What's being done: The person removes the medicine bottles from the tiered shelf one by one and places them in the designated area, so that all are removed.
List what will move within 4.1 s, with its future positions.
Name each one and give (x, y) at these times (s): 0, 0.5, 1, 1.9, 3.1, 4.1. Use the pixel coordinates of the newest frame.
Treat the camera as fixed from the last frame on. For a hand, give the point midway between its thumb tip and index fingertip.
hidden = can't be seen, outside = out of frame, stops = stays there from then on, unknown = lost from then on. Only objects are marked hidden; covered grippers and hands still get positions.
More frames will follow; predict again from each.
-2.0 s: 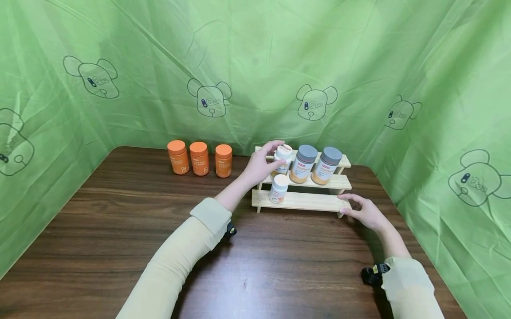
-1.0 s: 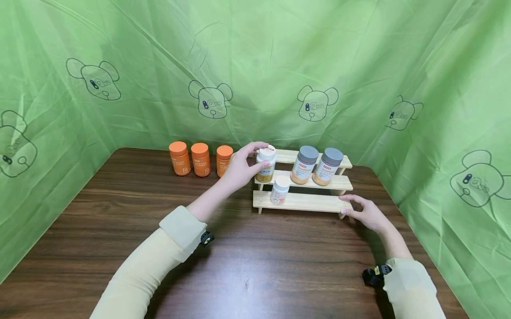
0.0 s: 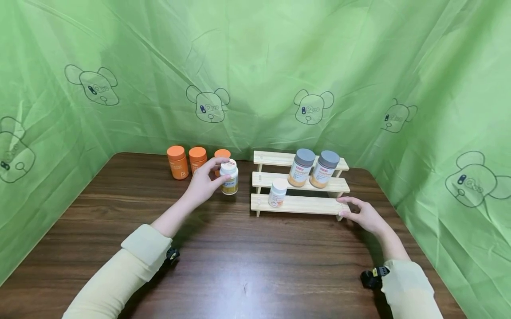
white bottle with gold label: (229, 177) (220, 183) stops
left hand: (228, 169) (217, 175) (219, 177) (236, 164) (291, 160) (305, 157)

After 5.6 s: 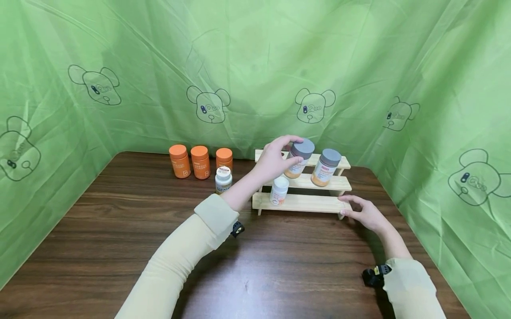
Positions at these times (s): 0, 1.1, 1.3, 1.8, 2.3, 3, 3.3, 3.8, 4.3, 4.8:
gray-capped medicine bottle: (299, 159) (275, 152) (269, 153) (252, 155) (234, 158) (210, 168) (204, 173) (198, 178) stops
left hand: (303, 149) (277, 140) (271, 141) (251, 144) (229, 148) (204, 160) (198, 165) (193, 170) stops

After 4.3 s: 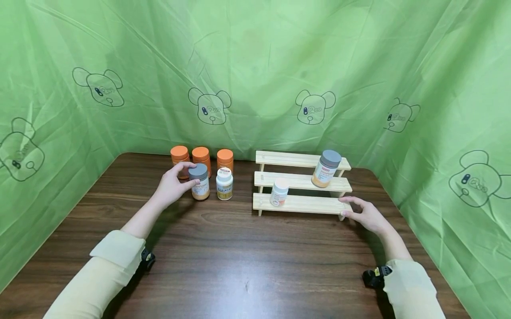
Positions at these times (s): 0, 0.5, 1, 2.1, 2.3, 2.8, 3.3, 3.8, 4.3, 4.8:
left hand: (194, 173) (194, 173) (194, 169) (223, 156) (232, 154) (259, 148) (286, 144) (308, 145) (320, 151) (330, 152)

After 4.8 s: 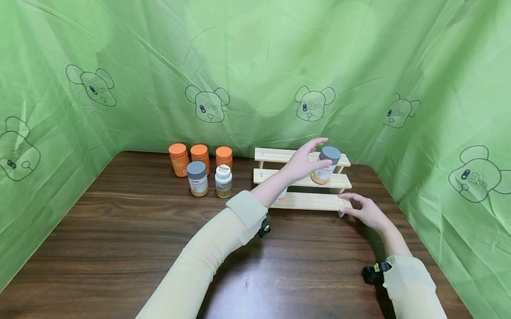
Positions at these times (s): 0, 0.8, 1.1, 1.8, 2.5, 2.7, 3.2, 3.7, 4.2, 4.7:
gray-capped medicine bottle: (326, 166) (325, 166) (325, 165) (322, 166) (323, 165) (323, 164) (322, 166) (318, 170) (307, 172) (294, 175)
left hand: (330, 149) (333, 156) (332, 156) (327, 160) (328, 159) (328, 157) (328, 158) (324, 161) (312, 161) (298, 163)

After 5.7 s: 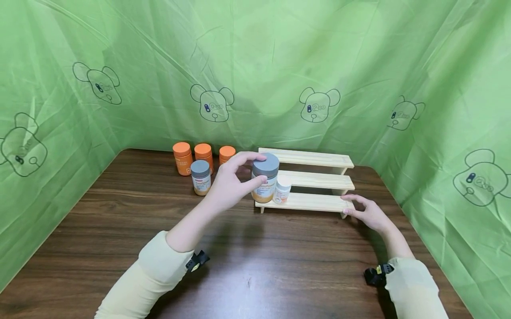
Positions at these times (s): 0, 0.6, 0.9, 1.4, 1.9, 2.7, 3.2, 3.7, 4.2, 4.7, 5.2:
gray-capped medicine bottle: (264, 178) (235, 179) (222, 180) (200, 180) (186, 179) (178, 176) stops
left hand: (264, 168) (232, 172) (217, 173) (195, 174) (180, 173) (171, 167) (171, 169) (170, 167) (173, 160) (189, 159) (215, 163)

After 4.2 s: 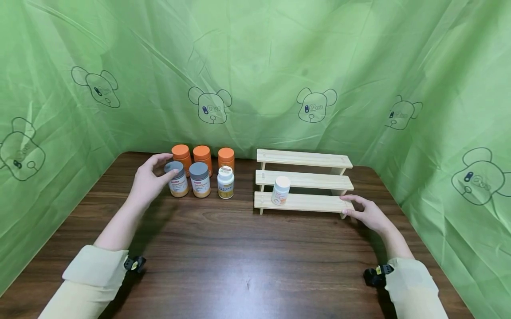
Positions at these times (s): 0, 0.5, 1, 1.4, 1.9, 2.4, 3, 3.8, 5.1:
small white bottle with orange label: (281, 191) (281, 191) (281, 191) (281, 191) (281, 191) (281, 191) (281, 191) (281, 191) (266, 193)
left hand: (172, 162) (188, 162) (213, 166) (233, 165) (255, 170) (269, 173) (279, 177) (285, 182) (271, 184)

